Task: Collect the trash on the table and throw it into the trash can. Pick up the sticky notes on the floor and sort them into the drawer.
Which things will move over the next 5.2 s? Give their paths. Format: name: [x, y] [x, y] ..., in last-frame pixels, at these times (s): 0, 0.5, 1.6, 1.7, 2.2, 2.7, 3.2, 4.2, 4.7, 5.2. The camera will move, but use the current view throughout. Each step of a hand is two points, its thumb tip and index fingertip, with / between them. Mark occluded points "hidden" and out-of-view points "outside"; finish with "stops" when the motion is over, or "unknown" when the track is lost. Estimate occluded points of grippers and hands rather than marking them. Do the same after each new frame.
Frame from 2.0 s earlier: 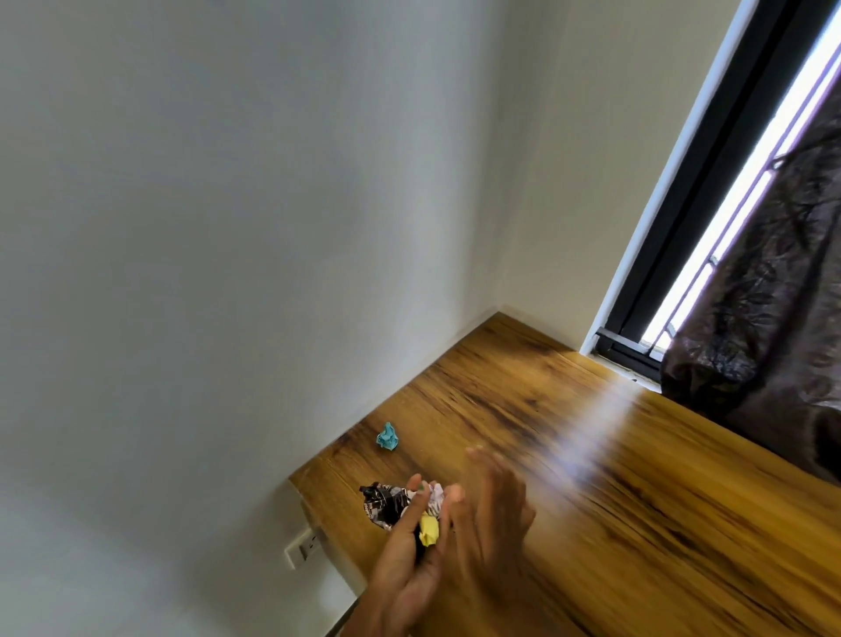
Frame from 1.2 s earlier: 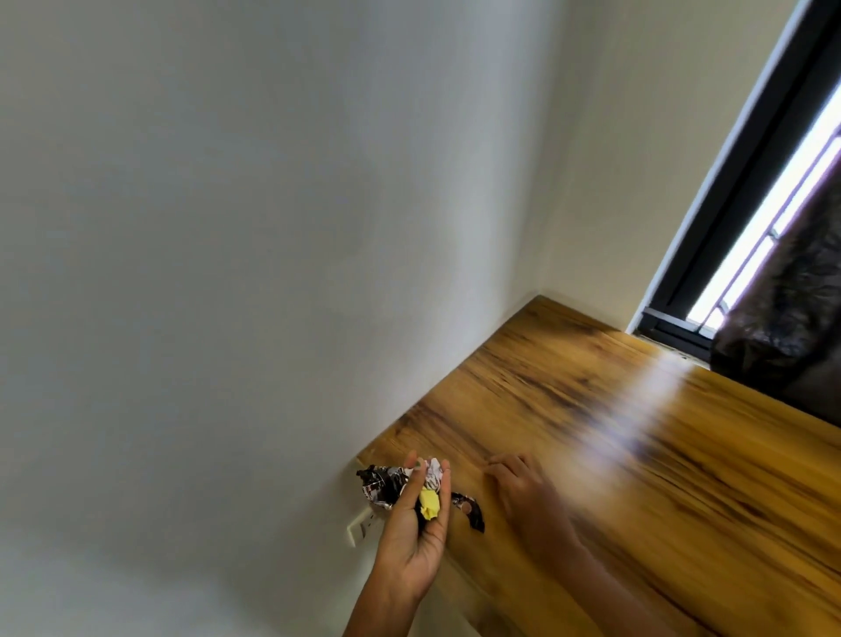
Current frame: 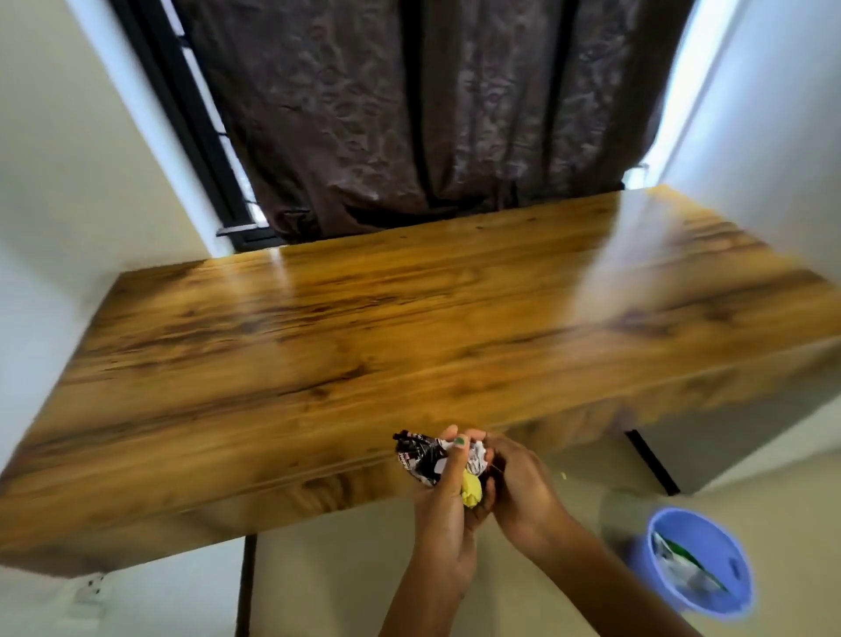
bunch of dark wrapper and crumpled papers: [445, 464] [779, 538] [796, 543] [782, 552] [745, 576] [699, 565] [699, 565] hidden hidden hidden
left hand: [467, 448]/[463, 432] [822, 551]/[821, 537] [824, 528]/[803, 531] [809, 531]/[794, 541] [757, 553]/[730, 556] [727, 548]/[714, 546] [738, 577]/[724, 574] outside outside outside
right hand: [479, 444]/[456, 439] [817, 537]/[784, 521] [826, 522]/[817, 515] [803, 530]/[797, 527] [756, 538]/[754, 551] [760, 560]/[744, 553] [780, 585]/[755, 570] outside outside outside

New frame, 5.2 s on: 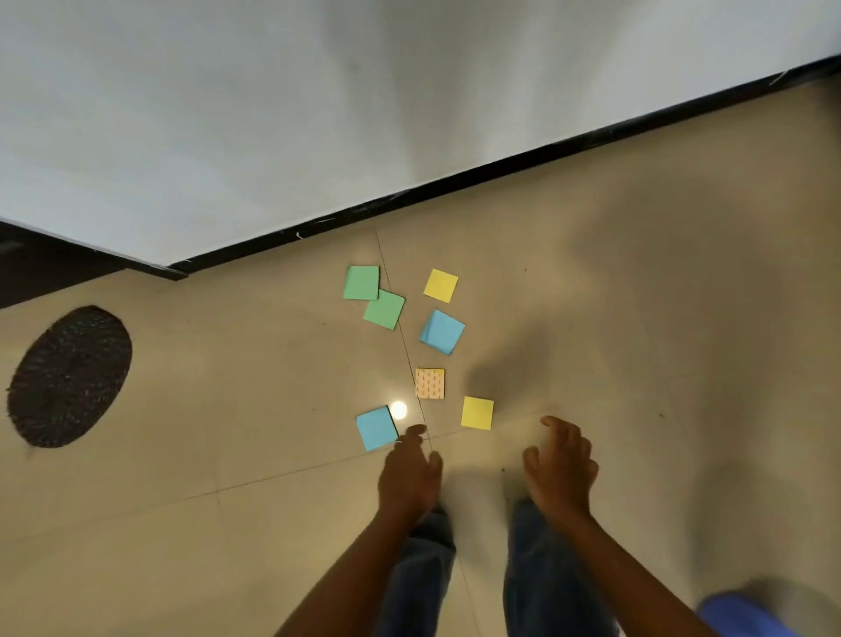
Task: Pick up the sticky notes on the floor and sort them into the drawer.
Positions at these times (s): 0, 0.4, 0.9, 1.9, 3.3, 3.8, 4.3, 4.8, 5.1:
blue sticky note pad: [443, 332] [443, 332] [443, 332] [410, 335] [344, 325] [340, 336] [326, 350] [328, 371] [349, 359]
green sticky note pad: [384, 310] [384, 310] [384, 310] [384, 310] [366, 326] [363, 338] [344, 341] [346, 365] [367, 352]
green sticky note pad: [361, 282] [361, 282] [361, 282] [361, 282] [361, 282] [366, 291] [356, 358] [356, 386] [378, 374]
blue sticky note pad: [377, 428] [377, 428] [377, 428] [377, 428] [377, 428] [377, 428] [377, 428] [382, 421] [420, 336]
left hand: [436, 446]/[424, 423] [467, 369]/[452, 355] [424, 323]/[419, 313] [408, 326]/[408, 329] [355, 325]/[352, 323] [351, 337]/[348, 335] [342, 347]/[336, 352] [345, 371]/[337, 376] [367, 360]/[359, 363]
right hand: [533, 445]/[546, 419] [485, 356]/[489, 337] [460, 322]/[465, 314] [416, 327]/[417, 327] [370, 298]/[374, 292] [374, 291]/[381, 287] [368, 378]/[374, 369] [393, 412]/[395, 404] [429, 337]/[431, 336]

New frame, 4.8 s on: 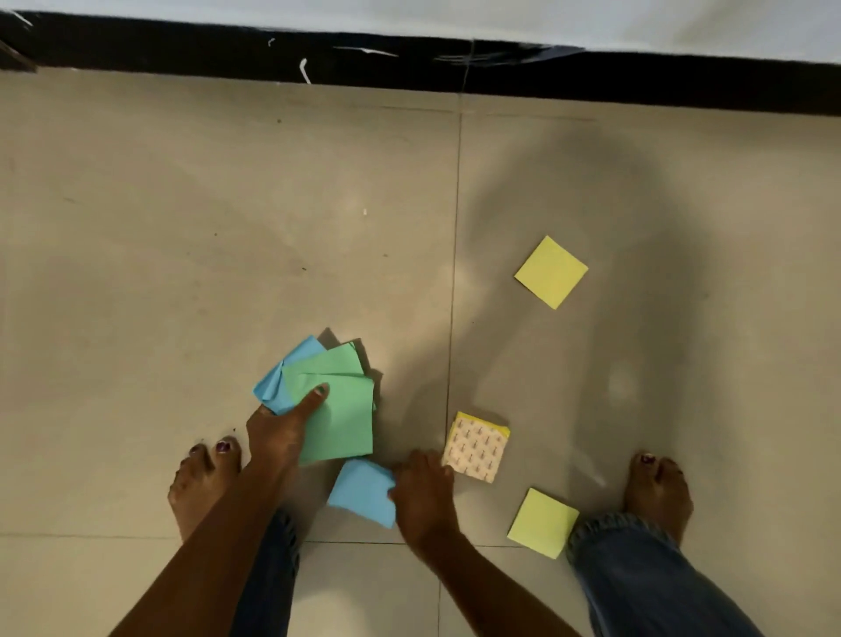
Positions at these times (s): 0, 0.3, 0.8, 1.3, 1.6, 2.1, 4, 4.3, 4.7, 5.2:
blue sticky note pad: [286, 372] [341, 367] [441, 328] [392, 332] [361, 331] [369, 362] hidden hidden hidden hidden
green sticky note pad: [325, 364] [378, 357] [490, 324] [441, 326] [415, 322] [426, 362] hidden hidden hidden hidden
green sticky note pad: [336, 416] [393, 412] [487, 406] [441, 406] [411, 408] [413, 445] hidden hidden hidden hidden
blue sticky note pad: [364, 491] [504, 365] [473, 364] [426, 367] [400, 365] [402, 401] hidden hidden hidden hidden
yellow sticky note pad: [551, 272] [551, 272] [551, 272] [517, 336] [492, 469] [470, 476] hidden hidden hidden hidden
left hand: [324, 384]/[303, 385] [381, 382]/[360, 379] [480, 349]/[448, 338] [432, 353]/[404, 342] [404, 348]/[371, 339] [407, 385]/[378, 372] unknown
right hand: [394, 484]/[397, 465] [531, 378]/[530, 374] [558, 300]/[572, 284] [531, 350]/[540, 346] [498, 460]/[504, 460] [466, 459]/[484, 421] unknown

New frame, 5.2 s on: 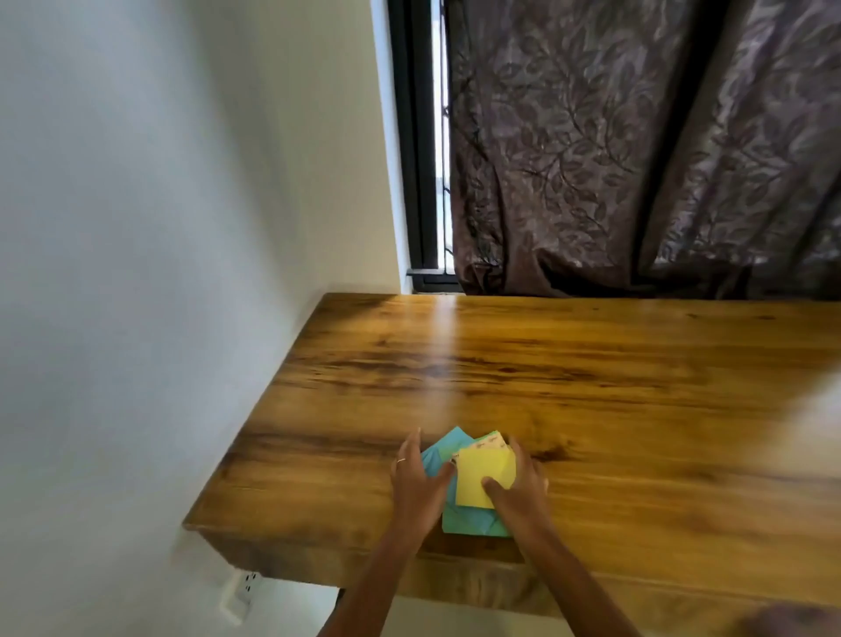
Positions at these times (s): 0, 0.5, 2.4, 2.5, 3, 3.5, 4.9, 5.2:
blue sticky note pad: [463, 511] [461, 496] [461, 496] [461, 496] [461, 496] [461, 496] [461, 496] [471, 485]
yellow sticky note pad: [484, 475] [486, 477] [486, 477] [486, 477] [486, 477] [486, 477] [553, 493] [566, 516]
yellow pad with patterned backing: [488, 443] [489, 443] [489, 443] [489, 443] [489, 443] [489, 443] [545, 482] [567, 477]
yellow sticky note pad: outside outside outside outside outside outside outside [486, 481]
wooden desk drawer: [453, 580] [453, 580] outside outside outside stops
left hand: [450, 459]/[417, 429] [444, 512]/[431, 469] outside outside unknown
right hand: [486, 478]/[515, 437] [564, 617]/[584, 604] outside outside unknown

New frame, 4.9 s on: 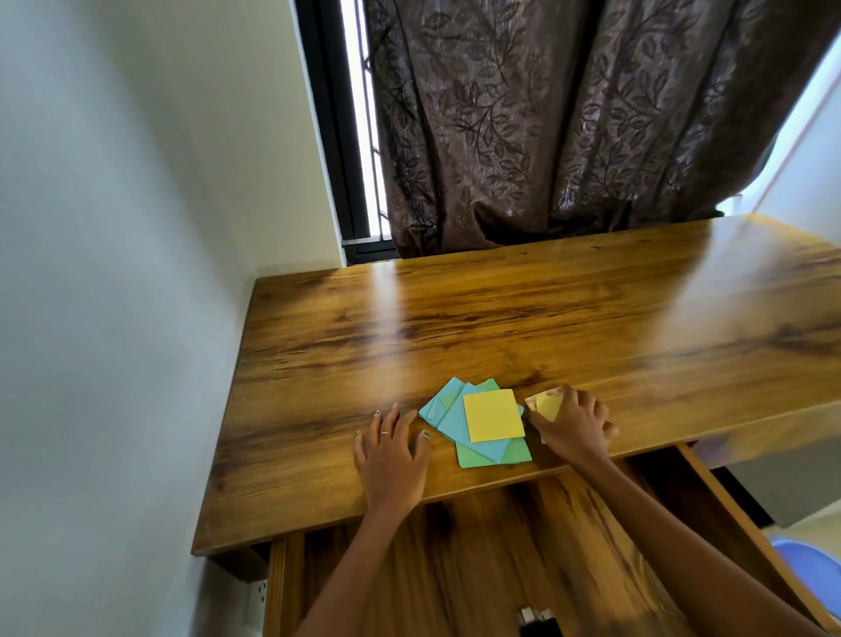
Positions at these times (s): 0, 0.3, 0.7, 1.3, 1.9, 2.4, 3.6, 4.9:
blue sticky note pad: [442, 402] [442, 402] [460, 409] [443, 420] [388, 450] [398, 457] [383, 500] [406, 497]
green sticky note pad: [485, 386] [485, 386] [485, 386] [473, 417] [456, 458] stops
green sticky note pad: [499, 453] [499, 453] [499, 453] [497, 435] [499, 444] [520, 440] [520, 440] [511, 396]
blue sticky note pad: [469, 428] [477, 422] [480, 422] [492, 389] [498, 404] [458, 392] [399, 456] [401, 457]
yellow sticky note pad: [551, 406] [566, 414] stops
yellow pad with patterned backing: [537, 401] [558, 391] stops
yellow sticky note pad: [493, 415] [491, 414] [520, 403] hidden hidden [461, 387] [429, 435] [429, 435]
left hand: [421, 430]/[412, 407] [436, 417]/[438, 420] [442, 417]/[437, 420] [415, 412]/[414, 417] [359, 424]/[354, 417] [375, 436]/[364, 416] [372, 445]/[377, 430] [372, 446]/[372, 428]
right hand: [531, 410]/[566, 387] [463, 425]/[482, 378] [453, 436]/[466, 400] [506, 416]/[494, 384] [508, 431]/[500, 387] [466, 404]/[472, 394] [393, 494]/[372, 453] [547, 405]/[536, 372]

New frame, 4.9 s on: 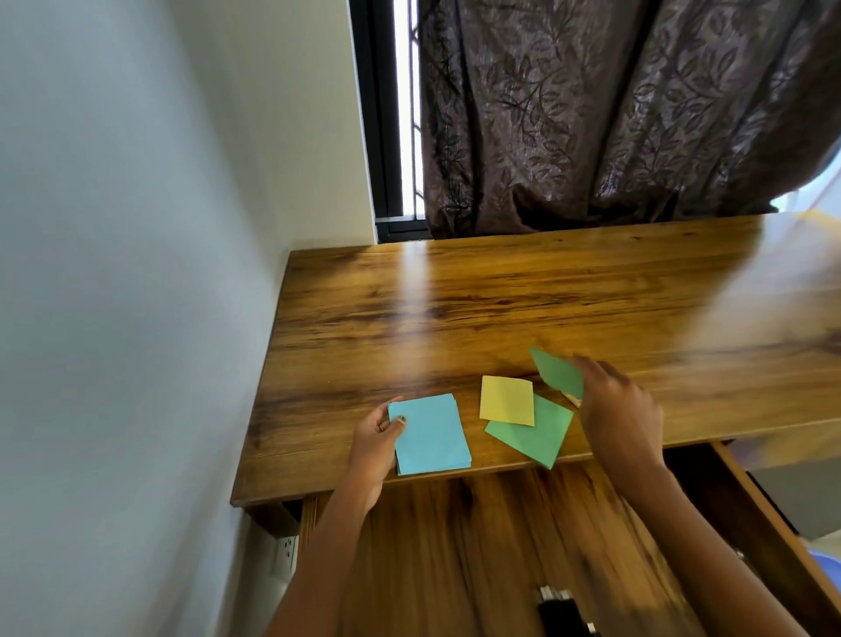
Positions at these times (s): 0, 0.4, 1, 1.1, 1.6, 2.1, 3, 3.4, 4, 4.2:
green sticky note pad: [536, 431] [536, 431] [536, 431] [536, 431] [539, 420] [517, 400] [428, 452] [447, 522] [445, 534] [441, 543]
green sticky note pad: [559, 373] [436, 392] [428, 421] [431, 420] [430, 428] [432, 429] hidden hidden hidden hidden
blue sticky note pad: [430, 432] [418, 436] [382, 411] [385, 415] [390, 436] [390, 436] [388, 432] [444, 506] stops
left hand: [403, 419]/[402, 401] [398, 417]/[397, 404] [397, 422]/[395, 407] [398, 426]/[394, 404] [397, 425]/[393, 404] [398, 426]/[391, 407] [410, 440]/[412, 424] [434, 526]/[441, 500] [426, 518]/[427, 504] [422, 519]/[428, 513]
right hand: [584, 390]/[574, 356] [453, 454]/[440, 396] [403, 472]/[396, 424] [409, 465]/[403, 429] [547, 460]/[532, 428] [537, 391]/[541, 370] [441, 456]/[446, 416] [464, 525]/[456, 509] [456, 507]/[453, 502] [442, 524]/[452, 507]

